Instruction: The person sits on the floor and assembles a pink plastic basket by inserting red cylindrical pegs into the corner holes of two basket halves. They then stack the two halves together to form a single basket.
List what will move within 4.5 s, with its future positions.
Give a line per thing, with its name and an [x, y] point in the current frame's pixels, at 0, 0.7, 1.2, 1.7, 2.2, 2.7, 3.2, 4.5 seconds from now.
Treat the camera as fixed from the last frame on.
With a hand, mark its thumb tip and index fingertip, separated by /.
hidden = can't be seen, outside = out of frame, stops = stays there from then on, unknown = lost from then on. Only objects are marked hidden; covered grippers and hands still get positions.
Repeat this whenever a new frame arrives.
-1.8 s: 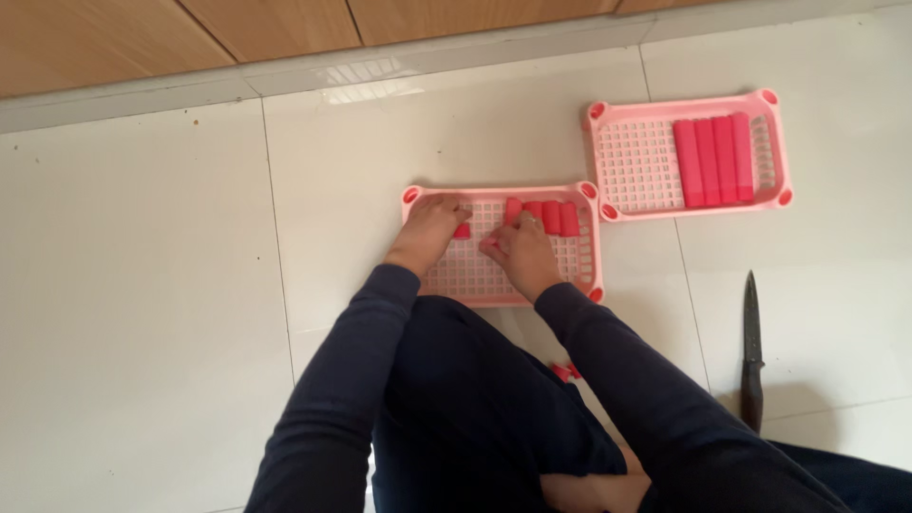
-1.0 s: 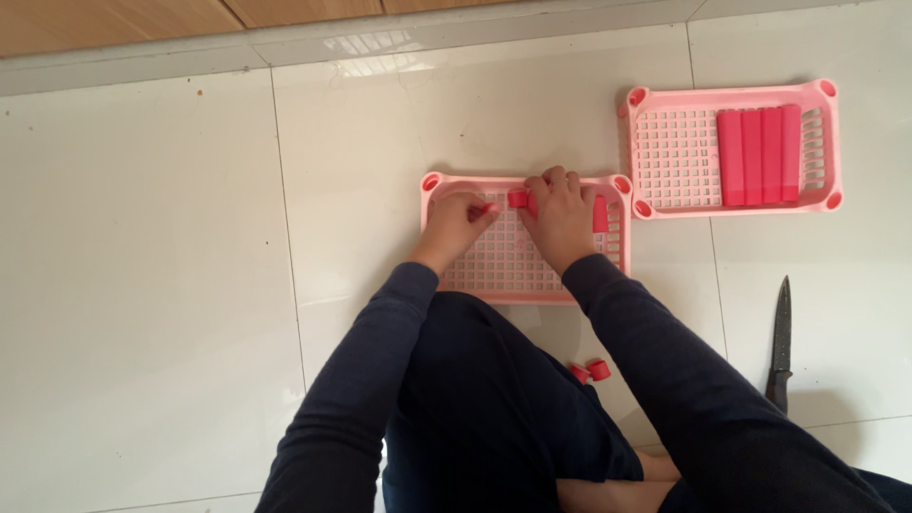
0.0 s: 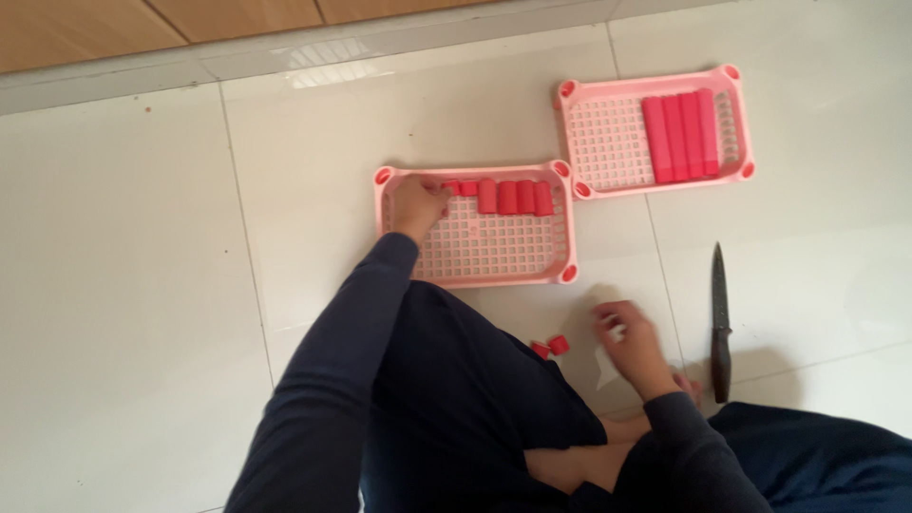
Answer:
pink plastic basket tray: [476, 225] [476, 225] [476, 225] [476, 225] [476, 225] [482, 207] [436, 151] [585, 201]
pink plastic basket tray: [656, 133] [656, 133] [656, 133] [656, 133] [656, 133] [656, 133] [675, 100] [620, 215]
small red end cap: [469, 188] [469, 188] [469, 188] [469, 188] [469, 188] [469, 188] [429, 108] [575, 162]
small red end cap: [452, 188] [455, 176] [455, 176] [455, 176] [455, 176] [455, 176] [412, 118] [556, 164]
small red end cap: [540, 349] [481, 262] [441, 204] [434, 192] [436, 182] [440, 174] [385, 133] [534, 167]
small red end cap: [559, 345] hidden hidden [415, 184] [409, 181] [417, 175] [364, 144] [513, 170]
short red tube peg: [487, 197] [487, 197] [487, 197] [487, 197] [487, 197] [487, 197] [449, 109] [592, 169]
short red tube peg: [507, 197] [507, 197] [507, 197] [507, 197] [507, 197] [507, 197] [470, 101] [613, 167]
short red tube peg: [526, 197] [526, 197] [526, 197] [526, 197] [526, 197] [526, 197] [488, 94] [630, 165]
short red tube peg: [543, 198] [543, 198] [543, 198] [543, 198] [543, 198] [543, 198] [509, 86] [646, 166]
long red tube peg: [708, 133] [708, 133] [708, 133] [708, 133] [708, 133] [708, 133] [732, 99] hidden
long red tube peg: [693, 135] [693, 135] [693, 135] [693, 135] [693, 135] [693, 135] [715, 101] hidden
long red tube peg: [675, 138] [675, 138] [675, 138] [675, 138] [675, 138] [675, 138] [697, 103] hidden
left hand: [451, 188]/[442, 189] [543, 337]/[546, 337] [440, 202]/[445, 200] [403, 182]/[413, 176] [414, 188]/[409, 154] [405, 219]/[392, 222] [357, 191]/[349, 200] [495, 209]/[486, 209]
right hand: [598, 324]/[597, 311] [605, 308]/[599, 296] [554, 262]/[559, 250] [431, 197]/[450, 188] [437, 190]/[437, 172] [580, 250]/[593, 240] [611, 195]/[609, 164] [676, 236]/[682, 220]

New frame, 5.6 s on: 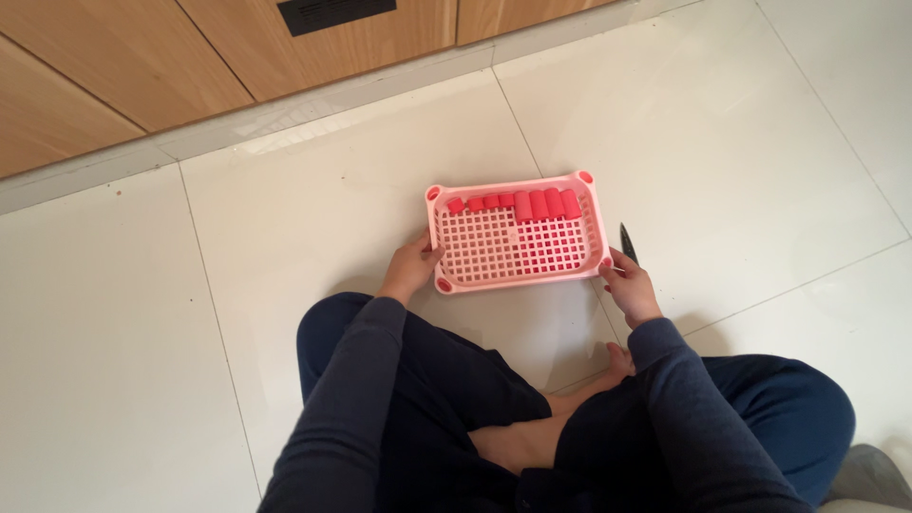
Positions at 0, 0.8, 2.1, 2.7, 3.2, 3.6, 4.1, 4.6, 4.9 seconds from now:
pink plastic basket tray: [516, 232] [527, 235] [528, 253] [528, 259] [532, 264] [512, 235] [444, 196] [524, 272] [524, 284]
pink plastic basket tray: [516, 239] [516, 239] [528, 258] [528, 265] [533, 271] [524, 280] [534, 207] [534, 163] [534, 163]
small red end cap: [506, 200] [518, 203] [520, 220] [524, 226] [532, 227] [511, 197] [439, 157] [527, 235] [526, 250]
small red end cap: [492, 201] [503, 204] [504, 221] [508, 224] [516, 225] [496, 196] [422, 159] [510, 231] [510, 246]
small red end cap: [476, 204] [487, 205] [488, 223] [494, 225] [501, 222] [478, 195] [403, 160] [495, 222] [495, 241]
small red end cap: [455, 205] [467, 208] [468, 226] [474, 222] [480, 220] [453, 195] [378, 162] [474, 219] [475, 239]
short red tube peg: [523, 205] [534, 210] [535, 226] [539, 234] [546, 238] [527, 206] [457, 165] [540, 249] [539, 261]
short red tube peg: [539, 204] [549, 209] [553, 226] [557, 237] [566, 241] [548, 206] [479, 162] [558, 245] [557, 261]
short red tube peg: [554, 202] [566, 208] [568, 227] [573, 239] [583, 244] [566, 206] [499, 159] [573, 249] [572, 264]
short red tube peg: [571, 204] [579, 209] [585, 229] [589, 244] [599, 249] [584, 211] [517, 160] [588, 257] [588, 270]
long red tube peg: hidden hidden hidden hidden hidden [578, 308] [579, 219] [583, 179] [583, 179]
long red tube peg: hidden hidden hidden hidden hidden [562, 307] [563, 216] [568, 177] [568, 177]
long red tube peg: hidden hidden hidden hidden hidden [545, 306] [550, 209] [554, 175] [554, 175]
left hand: [441, 248]/[432, 224] [499, 348]/[497, 336] [454, 276]/[446, 266] [451, 261]/[442, 249] [452, 260]/[450, 247] [429, 237]/[429, 237] [358, 216]/[364, 213] [448, 257]/[449, 255] [450, 270]/[446, 271]
right hand: [602, 266]/[604, 252] [552, 346]/[553, 334] [608, 275]/[618, 274] [599, 280]/[614, 285] [612, 253]/[617, 254] [623, 248]/[617, 243] [598, 215]/[603, 220] [628, 186]/[633, 174] [603, 237]/[609, 229]

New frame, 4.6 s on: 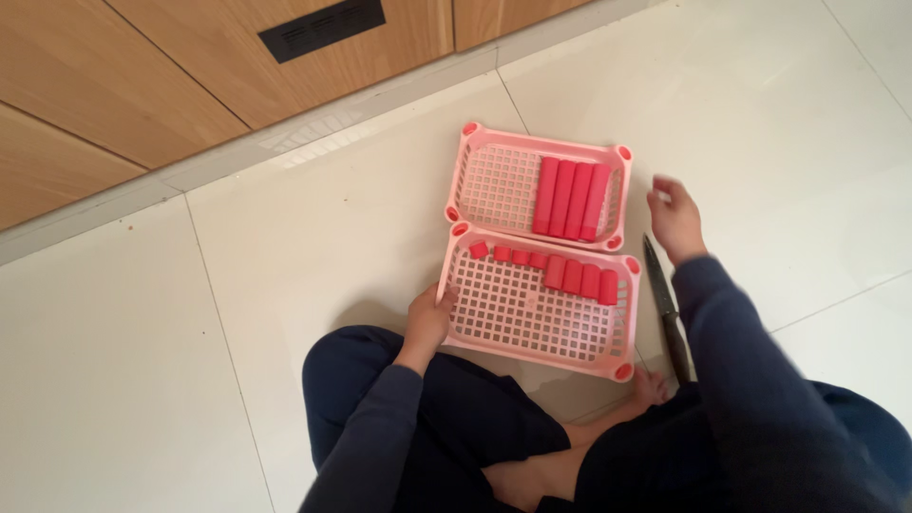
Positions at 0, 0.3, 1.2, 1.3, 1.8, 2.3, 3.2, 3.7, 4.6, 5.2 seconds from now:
pink plastic basket tray: [537, 299] [539, 307] [564, 308] [562, 307] [559, 305] [554, 305] [553, 303] [566, 296] [553, 281] [552, 280]
small red end cap: [539, 261] [539, 273] [554, 278] [552, 285] [657, 251] [641, 251] stops
small red end cap: [520, 256] [521, 268] [536, 269] [536, 269] [536, 269] [536, 269] [536, 269] [543, 261] [649, 365] [644, 384]
small red end cap: [502, 252] [504, 269] [519, 271] stops
small red end cap: [479, 249] [482, 268] [498, 273] stops
left hand: [453, 288]/[455, 282] [458, 295]/[454, 295] [481, 316]/[471, 299] [481, 305]/[474, 275] [560, 380]/[572, 352] [554, 370]/[570, 353] [549, 365]/[565, 349] [559, 364]/[575, 349] [551, 348]/[562, 336] [550, 348]/[561, 336]
right hand: [653, 195]/[658, 181] [625, 256]/[632, 244] [550, 278]/[553, 270] [549, 285]/[555, 277] [655, 250]/[662, 243] [637, 257]/[642, 247] [641, 247]/[635, 247] [548, 264]/[539, 253] [666, 345]/[655, 339] [653, 350]/[644, 341]

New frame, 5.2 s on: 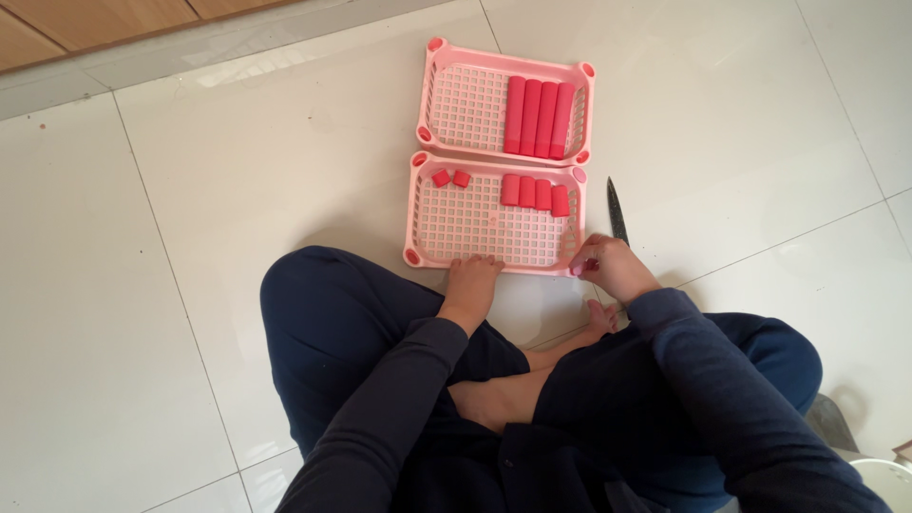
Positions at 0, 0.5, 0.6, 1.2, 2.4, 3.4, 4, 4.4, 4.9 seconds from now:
pink plastic basket tray: [496, 214] [493, 215] [492, 214] [519, 222] [534, 205] [533, 207] [533, 227] stops
small red end cap: [579, 174] [579, 174] [579, 174] [583, 155] [562, 154] stops
small red end cap: [576, 268] [571, 247] stops
small red end cap: [462, 178] [462, 178] [462, 178] [471, 194] [453, 269] [459, 271] [476, 308] stops
small red end cap: [440, 178] [440, 178] [440, 178] [454, 201] [470, 186] [470, 186] [468, 222] [445, 212] [441, 217]
short red tube peg: [510, 190] [510, 190] [510, 190] [520, 189] [488, 195] stops
short red tube peg: [560, 201] [560, 201] [560, 201] [572, 184] stops
left hand: [489, 276]/[500, 267] [486, 277]/[498, 265] [487, 277]/[498, 266] [439, 236]/[419, 233] [459, 244]/[457, 246] [460, 252]/[458, 257] [452, 232]/[439, 210] [449, 234]/[439, 210] [439, 228]/[441, 212]
right hand: [582, 277]/[575, 269] [577, 267]/[590, 248] [575, 265]/[588, 248] [587, 210]/[607, 196] [462, 272]/[471, 266] [471, 276]/[481, 267] [460, 229]/[457, 217] [442, 218]/[441, 198] [435, 223]/[434, 208]

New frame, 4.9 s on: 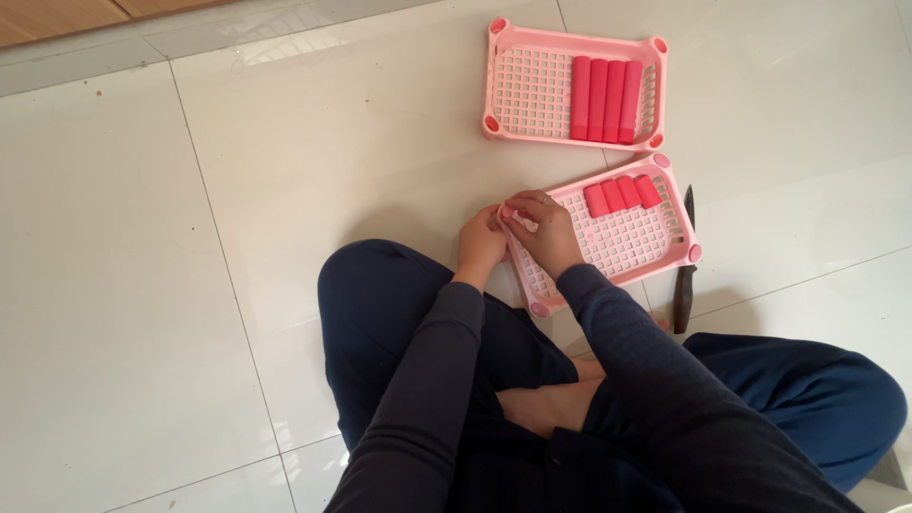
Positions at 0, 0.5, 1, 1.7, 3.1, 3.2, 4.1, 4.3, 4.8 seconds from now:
pink plastic basket tray: [600, 235] [599, 234] [602, 237] [608, 250] [603, 266] stops
pink plastic basket tray: [576, 86] [576, 86] [576, 86] [576, 86] [573, 103] [566, 119] [581, 155] stops
small red end cap: [661, 161] [661, 161] [661, 161] [681, 166] [681, 209] stops
small red end cap: [694, 254] [694, 254] [694, 254] [716, 260] hidden hidden hidden hidden [688, 304]
small red end cap: [540, 309] [540, 309] [540, 309] [559, 326] [566, 278] [566, 278] [566, 278] [566, 278] hidden
small red end cap: [507, 212] [505, 211] [507, 215] [509, 229] hidden hidden [524, 231] stops
short red tube peg: [596, 201] [596, 201] [596, 201] [611, 232] [574, 267] stops
short red tube peg: [630, 192] [630, 192] [630, 192] [630, 192] [614, 240] [616, 245] [618, 262] stops
short red tube peg: [647, 191] [647, 191] [647, 191] [647, 191] [624, 251] [628, 253] [635, 265] stops
long red tube peg: [631, 103] [631, 103] [631, 103] [631, 103] [642, 110] [636, 119] [630, 151] [654, 121] [540, 185]
long red tube peg: [614, 101] [614, 101] [614, 101] [614, 101] [617, 112] [611, 123] [611, 155] stops
long red tube peg: [597, 100] [597, 100] [597, 100] [597, 100] [609, 108] [604, 120] [586, 163] stops
left hand: [501, 223]/[502, 208] [508, 209]/[502, 211] [508, 213]/[497, 219] [510, 227]/[496, 230] [554, 193]/[557, 147] [552, 199]/[555, 160] [485, 191]/[480, 189] [493, 194]/[492, 194] [491, 198]/[501, 192]
right hand: [506, 218]/[506, 203] [515, 216]/[519, 209] [515, 214]/[525, 215] [581, 246]/[589, 224] [600, 256]/[601, 228] [603, 259]/[601, 235] [627, 164]/[645, 157] [628, 153]/[639, 143] [520, 199]/[528, 189]

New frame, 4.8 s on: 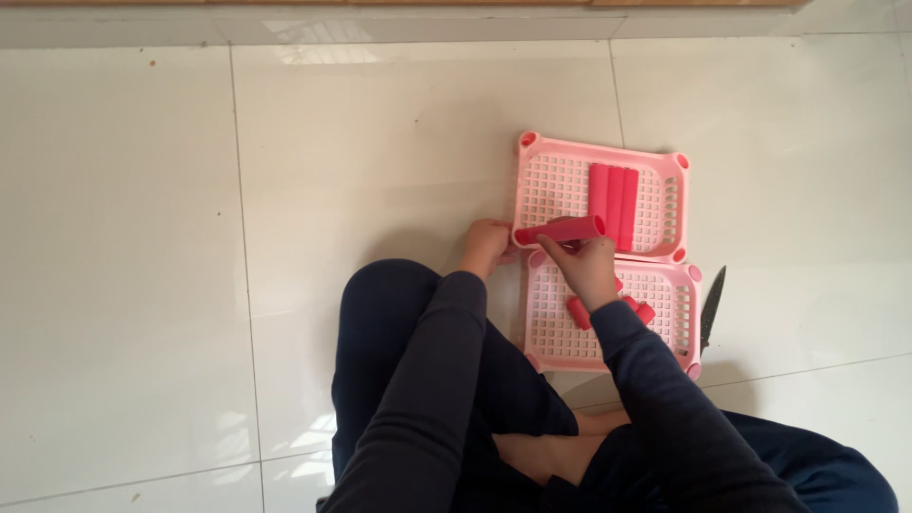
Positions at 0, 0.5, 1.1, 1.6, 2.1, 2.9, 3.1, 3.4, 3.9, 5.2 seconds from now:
long red tube peg: [564, 231] [534, 236] [533, 234] [529, 242] stops
long red tube peg: [628, 209] [628, 209] [628, 209] [628, 209] [636, 215] [548, 142] [547, 141] [541, 143] [543, 136] [522, 104]
long red tube peg: [614, 207] [614, 207] [614, 207] [614, 207] [614, 207] [614, 207] [614, 207] [614, 207] [614, 207] [644, 174]
left hand: [507, 232]/[517, 228] [503, 208]/[519, 226] [512, 216]/[522, 226] [520, 197]/[506, 193] [526, 193]/[512, 181] [527, 201]/[508, 160] [527, 200]/[508, 159] [527, 200]/[508, 159] [527, 200]/[510, 159] [633, 254]/[641, 236]
right hand: [540, 239]/[548, 231] [525, 242]/[532, 236] [520, 242]/[532, 237] [637, 209]/[647, 200] [630, 216]/[639, 214] [538, 150]/[537, 140] [538, 149]/[535, 142] [536, 158]/[530, 155] [530, 146]/[529, 151] [633, 182]/[632, 179]

